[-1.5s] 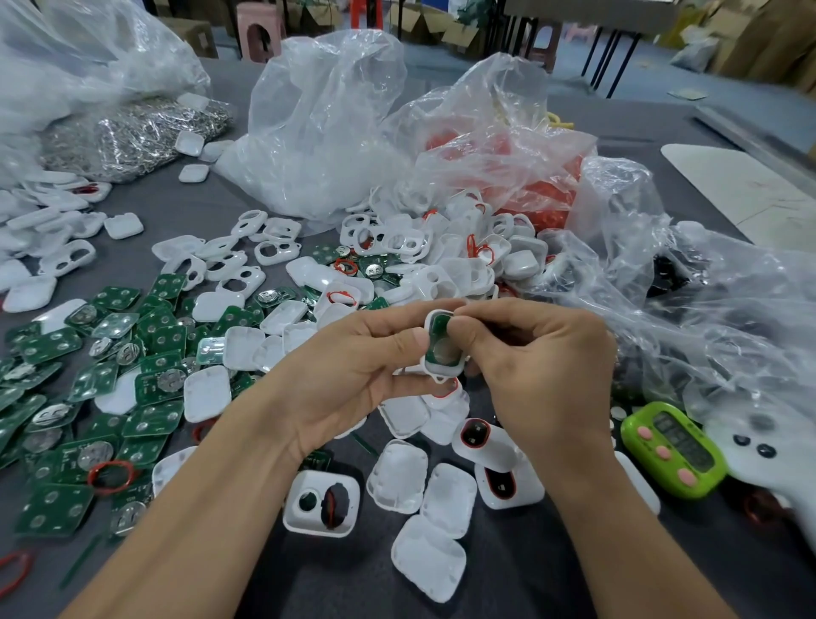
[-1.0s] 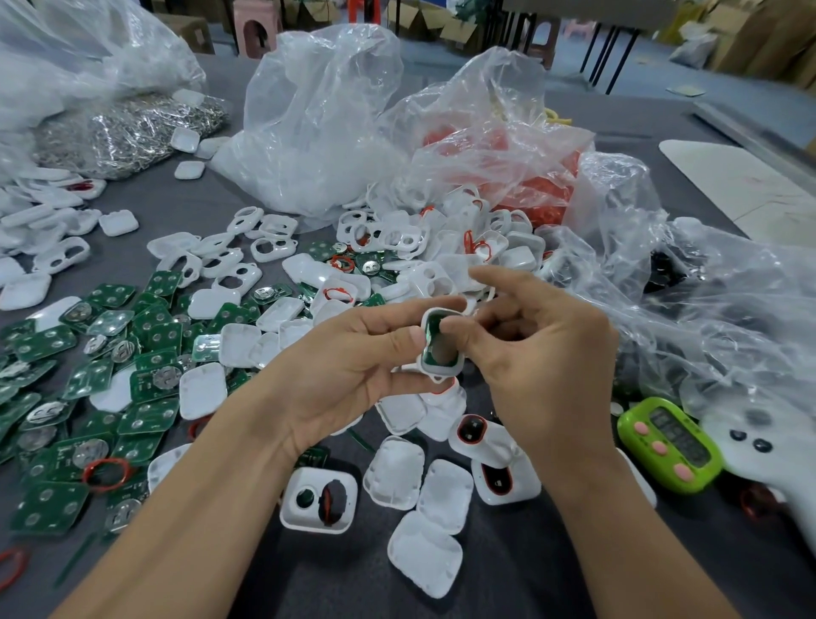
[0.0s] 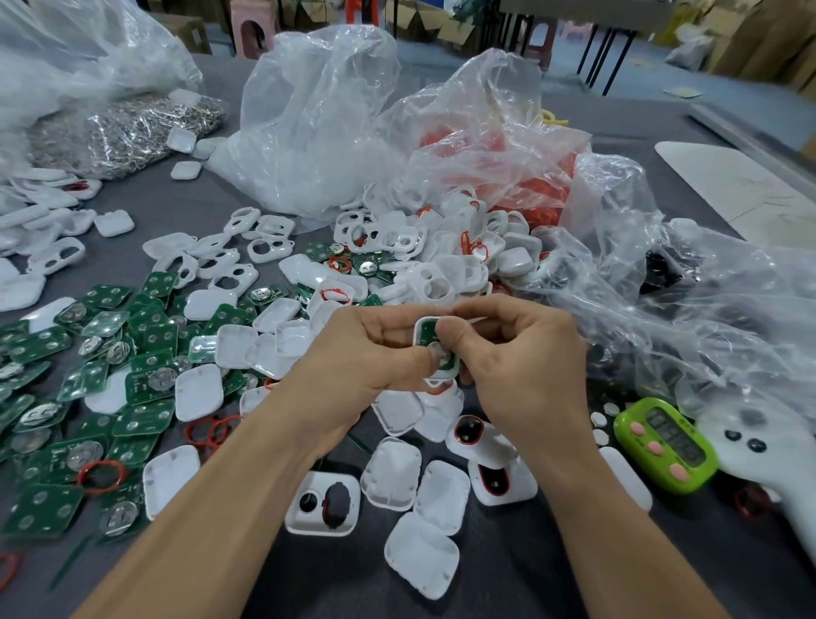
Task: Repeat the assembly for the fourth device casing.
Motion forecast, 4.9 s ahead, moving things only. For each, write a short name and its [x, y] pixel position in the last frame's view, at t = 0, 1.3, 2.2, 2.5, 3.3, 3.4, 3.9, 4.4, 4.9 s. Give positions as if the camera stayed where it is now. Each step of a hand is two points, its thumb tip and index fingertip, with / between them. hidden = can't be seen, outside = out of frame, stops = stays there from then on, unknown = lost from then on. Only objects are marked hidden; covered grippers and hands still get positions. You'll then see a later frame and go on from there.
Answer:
left hand: [440, 359]/[459, 313] [418, 371]/[450, 315] [416, 375]/[445, 316] [415, 377]/[447, 317] [430, 355]/[447, 319] [429, 357]/[447, 320] [434, 363]/[451, 320] [425, 355]/[452, 323] [424, 351]/[444, 323]
right hand: [440, 319]/[447, 315] [438, 351]/[435, 329] [444, 359]/[439, 338] [442, 355]/[436, 335] [454, 320]/[458, 296] [444, 325]/[441, 312] [444, 326]/[440, 319] [443, 327]/[439, 320] [439, 327]/[443, 325]

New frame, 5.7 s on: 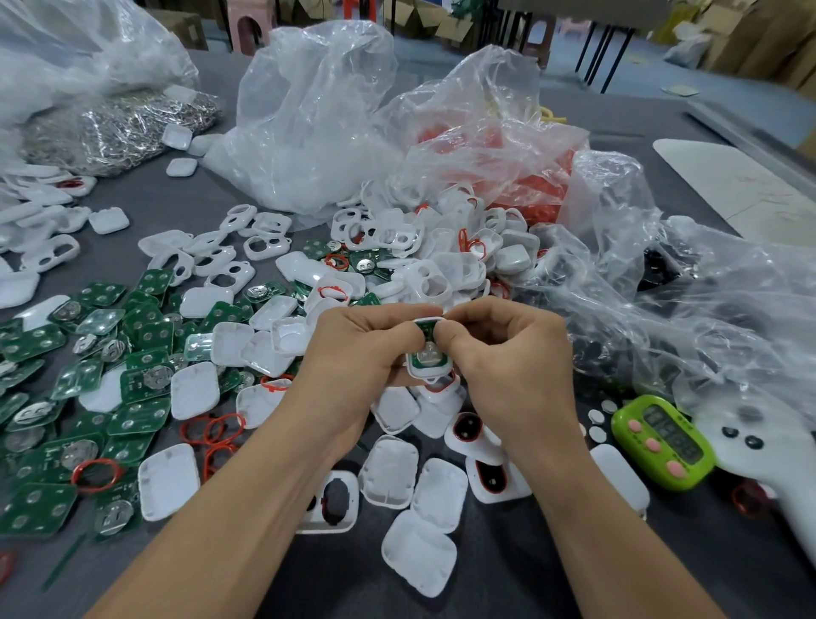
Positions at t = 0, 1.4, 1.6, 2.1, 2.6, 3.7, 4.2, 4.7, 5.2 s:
white device casing with red-rimmed black button: [428, 351] [425, 335] [413, 320] [418, 327] [416, 326] [413, 328] [412, 327] [424, 325] [374, 292]
green circuit board with coin cell: [428, 345] [425, 330] [412, 316] [418, 325] [416, 325] [410, 326] [408, 323] [422, 324] [371, 292]
left hand: [416, 349]/[442, 320] [414, 334]/[435, 310] [402, 320]/[418, 294] [410, 323]/[418, 302] [410, 319]/[418, 301] [415, 325]/[421, 301] [420, 317]/[422, 299] [423, 346]/[442, 289] [373, 313]/[376, 275]
right hand: [438, 323]/[440, 326] [429, 335]/[432, 311] [405, 345]/[425, 303] [400, 347]/[418, 295] [398, 350]/[414, 300] [401, 354]/[410, 299] [398, 354]/[410, 300] [421, 352]/[420, 298] [424, 287]/[430, 269]

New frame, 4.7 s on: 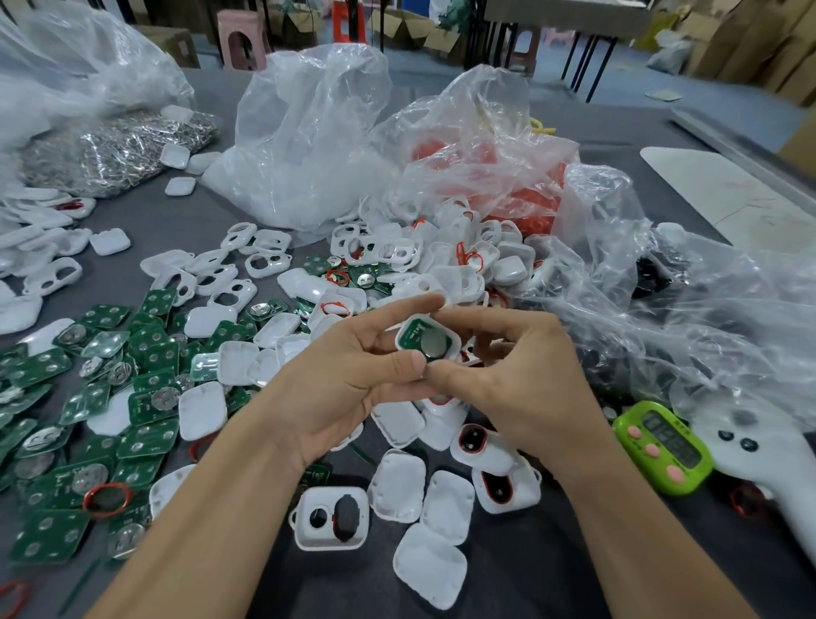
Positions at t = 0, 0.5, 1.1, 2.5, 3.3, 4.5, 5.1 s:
white device casing with red-rimmed black button: [428, 341] [378, 309] [387, 315] [420, 349] [431, 347] [438, 350] [441, 350]
green circuit board with coin cell: [426, 340] [376, 309] [386, 315] hidden hidden hidden hidden
plain white back cover: hidden hidden [430, 330] [430, 346] [433, 343] [440, 348] [442, 346]
left hand: [428, 361]/[444, 304] [378, 330]/[379, 292] [388, 342]/[386, 294] [419, 382]/[437, 324] [417, 348]/[431, 316] [432, 321]/[440, 316] [419, 344]/[444, 317]
right hand: [426, 368]/[424, 315] [426, 301]/[431, 283] [431, 343]/[433, 326] [420, 373]/[424, 314] [443, 342]/[437, 333] [449, 337]/[445, 323] [455, 340]/[439, 339]

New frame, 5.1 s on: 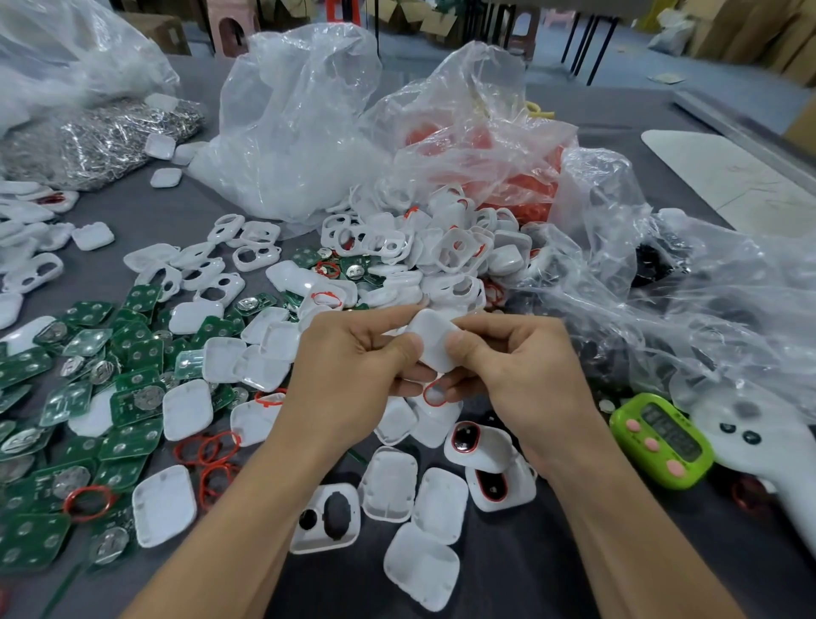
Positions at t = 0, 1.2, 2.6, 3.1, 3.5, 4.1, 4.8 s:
white device casing with red-rimmed black button: [433, 343] [436, 338] [432, 362] [428, 363] [428, 364] [423, 353] [418, 340]
green circuit board with coin cell: hidden [436, 334] [455, 333] [434, 355] [433, 356] [427, 347] [419, 334]
plain white back cover: [435, 340] [457, 324] [491, 348] [487, 361] [485, 362] [496, 358] hidden
left hand: [411, 338]/[436, 309] [433, 347]/[450, 311] [416, 360]/[454, 336] [416, 359]/[454, 338] [419, 359]/[453, 337] [427, 345]/[455, 341] [410, 330]/[444, 316]
right hand: [448, 333]/[431, 332] [456, 331]/[449, 311] [457, 356]/[464, 327] [444, 362]/[439, 350] [437, 371]/[439, 356] [430, 361]/[437, 339] [516, 320]/[509, 305]

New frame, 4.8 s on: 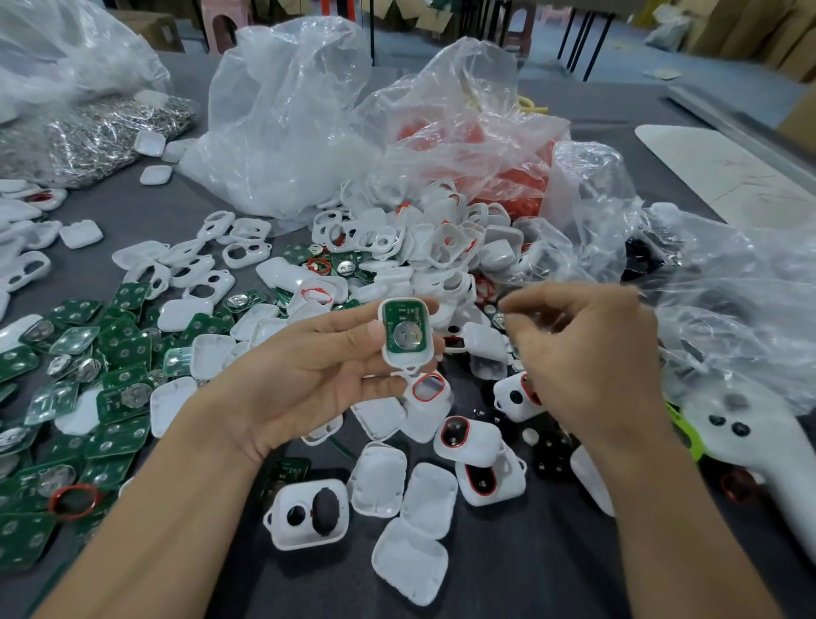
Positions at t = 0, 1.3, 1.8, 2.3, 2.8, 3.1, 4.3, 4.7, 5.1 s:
white device casing with red-rimmed black button: [405, 334] [408, 327] [402, 320] [397, 329] [400, 332] [397, 320] [419, 347] [422, 332] [425, 331]
plain white back cover: hidden [425, 332] [430, 320] [412, 328] [409, 326] [401, 316] [420, 344] [424, 328] [428, 327]
left hand: [396, 324]/[432, 310] [397, 334]/[428, 299] [394, 334]/[416, 290] [403, 361]/[419, 299] [412, 356]/[426, 304] [416, 330]/[434, 298] [420, 323]/[428, 305] [408, 309]/[424, 303] [405, 315]/[412, 300]
right hand: [505, 314]/[498, 299] [427, 326]/[425, 294] [431, 354]/[426, 285] [410, 357]/[418, 296] [407, 355]/[410, 297] [415, 342]/[407, 299] [428, 330]/[427, 320] [435, 330]/[433, 317] [423, 344]/[415, 311]

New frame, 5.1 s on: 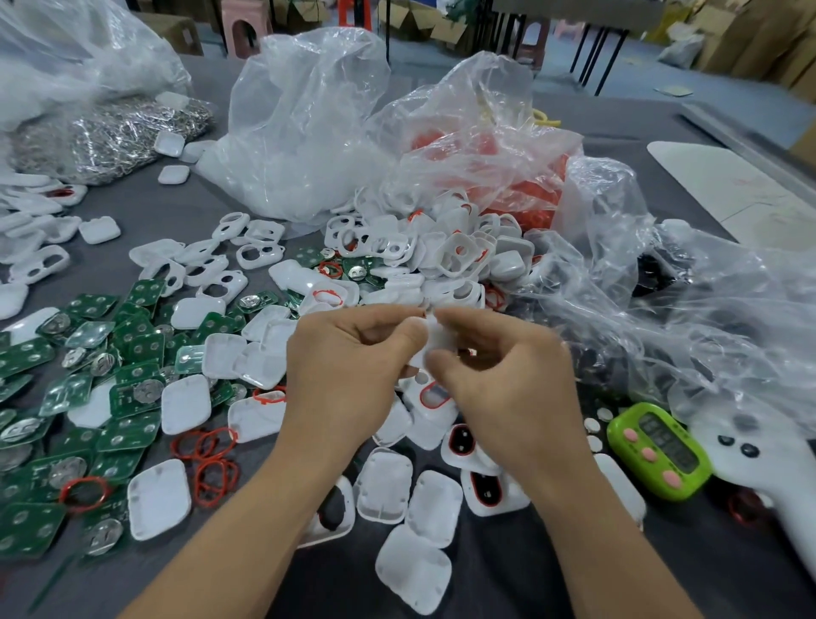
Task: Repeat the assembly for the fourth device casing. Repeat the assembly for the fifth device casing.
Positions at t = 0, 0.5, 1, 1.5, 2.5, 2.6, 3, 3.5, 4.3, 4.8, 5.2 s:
white device casing with red-rimmed black button: [433, 340] [435, 325] [427, 341] [444, 353] [437, 350] [436, 351] [445, 362] [439, 460] stops
empty white casing frame: hidden hidden hidden hidden hidden hidden hidden hidden hidden [351, 287] [414, 313]
left hand: [415, 322]/[423, 308] [421, 318]/[427, 297] [407, 319]/[426, 315] [426, 333]/[437, 319] [437, 345]/[449, 319] [444, 343]/[450, 322] [443, 327]/[451, 329] [374, 339]/[397, 305] [315, 321]/[363, 290] [268, 296]/[263, 257] [411, 307]/[424, 266]
right hand: [432, 352]/[425, 319] [450, 317]/[433, 310] [440, 355]/[418, 344] [446, 340]/[429, 342] [439, 372]/[426, 351] [440, 369]/[425, 353] [449, 367]/[438, 360] [510, 386]/[498, 400] [384, 270]/[351, 264] [351, 281]/[335, 278] [401, 293]/[384, 326]

